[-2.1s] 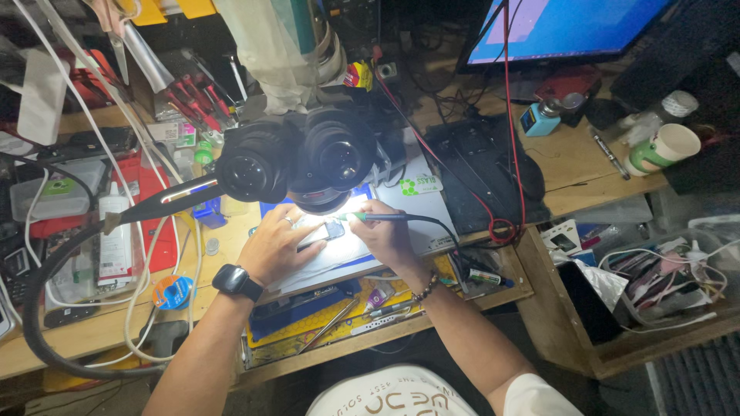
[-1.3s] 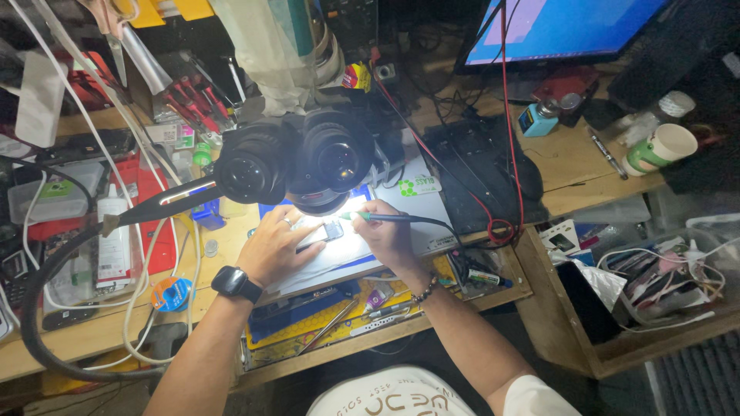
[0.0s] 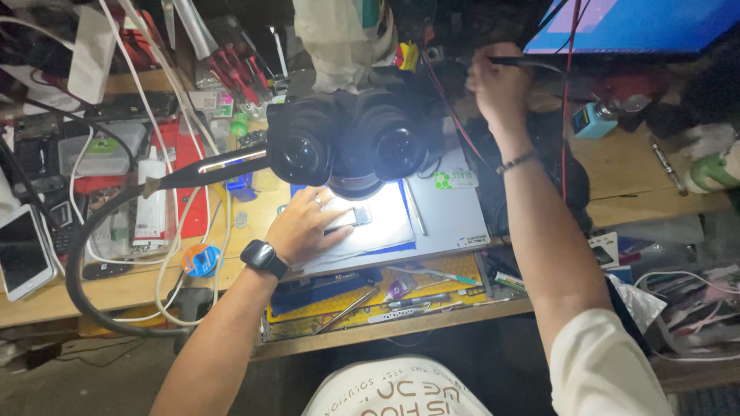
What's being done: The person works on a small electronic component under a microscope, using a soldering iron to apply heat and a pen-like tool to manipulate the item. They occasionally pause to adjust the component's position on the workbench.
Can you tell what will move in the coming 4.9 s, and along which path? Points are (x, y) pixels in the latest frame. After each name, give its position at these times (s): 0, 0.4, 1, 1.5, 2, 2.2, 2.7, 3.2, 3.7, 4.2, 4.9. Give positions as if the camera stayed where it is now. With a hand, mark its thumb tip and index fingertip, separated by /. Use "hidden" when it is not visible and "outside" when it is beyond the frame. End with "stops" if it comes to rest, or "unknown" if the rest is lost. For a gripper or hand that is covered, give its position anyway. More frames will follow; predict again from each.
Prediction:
silver pen-like precision knife: (416, 209) (416, 209) (416, 209) (416, 209) (396, 197) (407, 201) (396, 215) (396, 210) (398, 211) (398, 208) (381, 206)

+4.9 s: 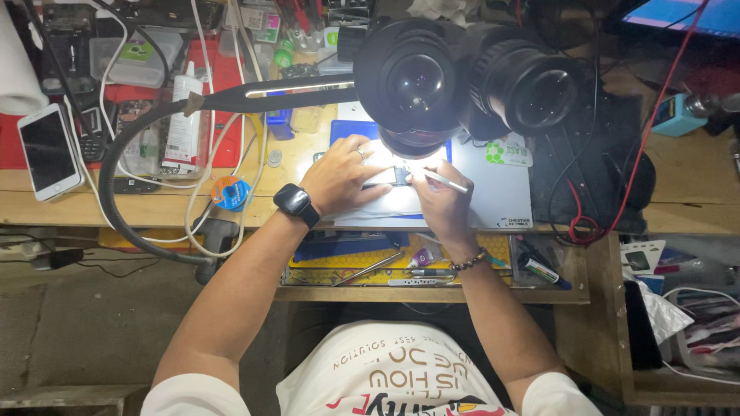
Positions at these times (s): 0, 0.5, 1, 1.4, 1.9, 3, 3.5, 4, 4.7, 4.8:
silver pen-like precision knife: (442, 180) (445, 184) (448, 185) (446, 187) (446, 187) (432, 178) (444, 183) (461, 187) (502, 259) (495, 261)
right hand: (413, 173)/(421, 177) (415, 176)/(426, 177) (413, 179)/(424, 182) (413, 182)/(423, 185) (412, 183)/(421, 186) (403, 178)/(413, 184) (410, 179)/(418, 184) (416, 178)/(425, 180) (488, 247)/(488, 240) (485, 247)/(486, 239)

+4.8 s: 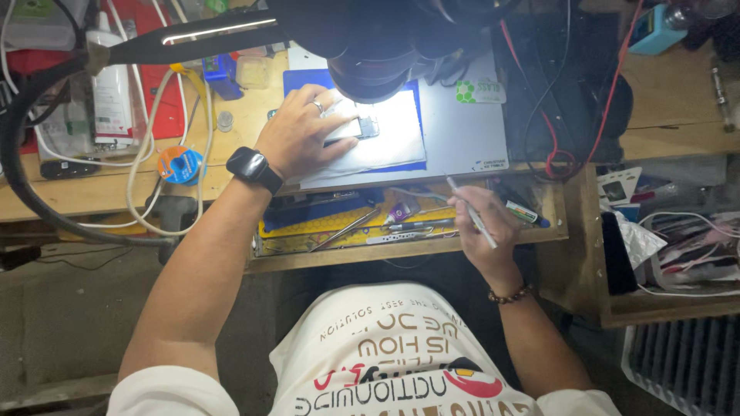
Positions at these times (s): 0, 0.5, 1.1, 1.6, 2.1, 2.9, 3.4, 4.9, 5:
silver pen-like precision knife: (472, 213) (577, 195) (545, 203) (481, 231) hidden hidden hidden hidden hidden
wooden tool drawer with yellow liner: (405, 220) (405, 220) (405, 220) (407, 224) (412, 239) stops
left hand: (352, 142)/(353, 116) (352, 138)/(351, 112) (349, 140)/(349, 112) (348, 138)/(350, 112) (352, 134)/(355, 109) (349, 133)/(350, 108) (352, 128)/(354, 101) (350, 135)/(352, 110) (350, 136)/(352, 110)
right hand: (463, 199)/(463, 191) (592, 215)/(573, 186) (533, 206)/(538, 194) (465, 239)/(473, 230) (518, 253)/(520, 234) (546, 213)/(551, 191) (553, 215)/(560, 192) (546, 214)/(550, 196) (545, 217)/(548, 198)

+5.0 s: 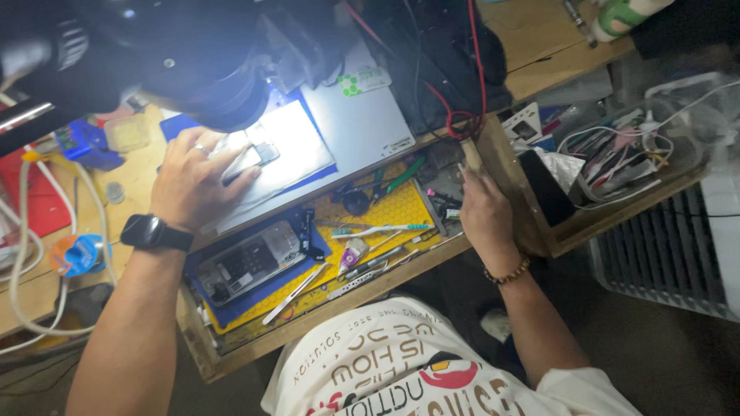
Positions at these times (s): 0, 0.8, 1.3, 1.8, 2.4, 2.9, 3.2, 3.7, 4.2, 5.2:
green-grip soldering iron: hidden hidden hidden hidden outside (449, 77) (417, 189) (356, 170) (329, 162) (327, 170)
silver pen-like precision knife: hidden (448, 197) (358, 256) (367, 254) (367, 254) (367, 254) (367, 254) hidden hidden hidden
left hand: (254, 177)/(247, 152) (258, 188)/(250, 163) (258, 196)/(254, 171) (256, 196)/(251, 174) (260, 202)/(254, 180) (258, 199)/(252, 175) (254, 204)/(249, 178) (266, 191)/(259, 169) (261, 195)/(255, 176) (259, 196)/(254, 178)
right hand: (467, 192)/(463, 174) (462, 199)/(459, 185) (407, 242)/(400, 232) (377, 94)/(374, 84) outside (452, 98)/(453, 75) (401, 179)/(397, 179) (329, 173)/(331, 163) (295, 167)/(300, 160) (291, 171)/(299, 165)

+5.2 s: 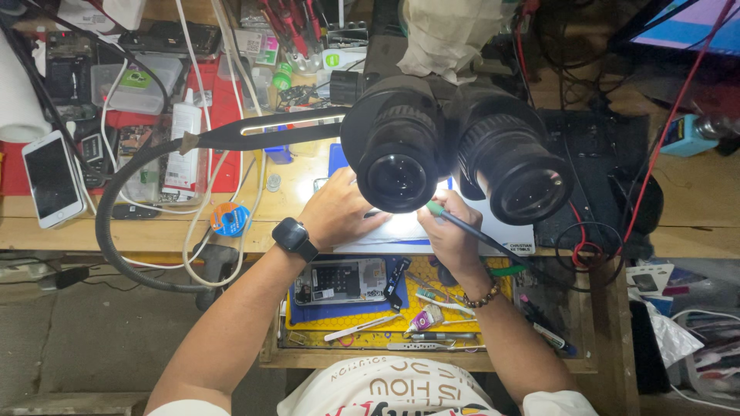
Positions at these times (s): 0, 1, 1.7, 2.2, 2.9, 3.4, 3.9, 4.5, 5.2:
green-grip soldering iron: (451, 217) (462, 229) (451, 225) (452, 226) (457, 214) (460, 206) (479, 217) (457, 212) (458, 213)
right hand: (419, 205)/(428, 203) (419, 214)/(416, 210) (418, 211)/(426, 205) (419, 214)/(425, 207) (428, 209)/(423, 210) (435, 199)/(437, 201) (429, 205)/(434, 197) stops

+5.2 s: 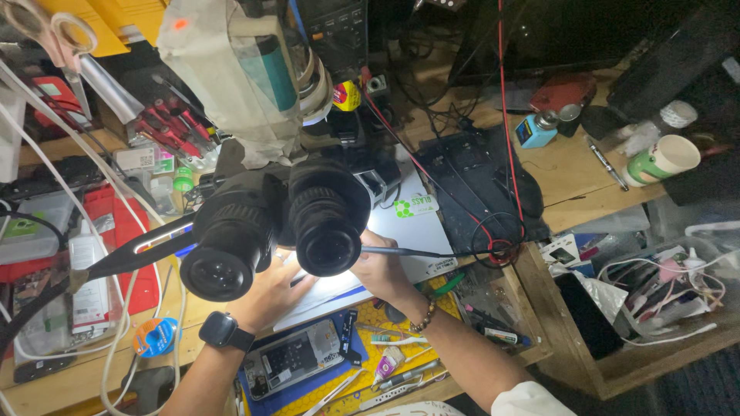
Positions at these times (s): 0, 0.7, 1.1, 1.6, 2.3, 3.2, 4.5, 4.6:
green-grip soldering iron: (373, 250) (376, 246) (376, 244) (387, 244) (370, 242) (373, 234) (375, 248) (375, 248)
left hand: (313, 278)/(313, 260) (307, 284)/(317, 272) (310, 282)/(314, 266) (314, 280)/(306, 261) (313, 276)/(303, 252) (318, 270)/(315, 241) (315, 282)/(317, 258) (315, 282)/(316, 259)

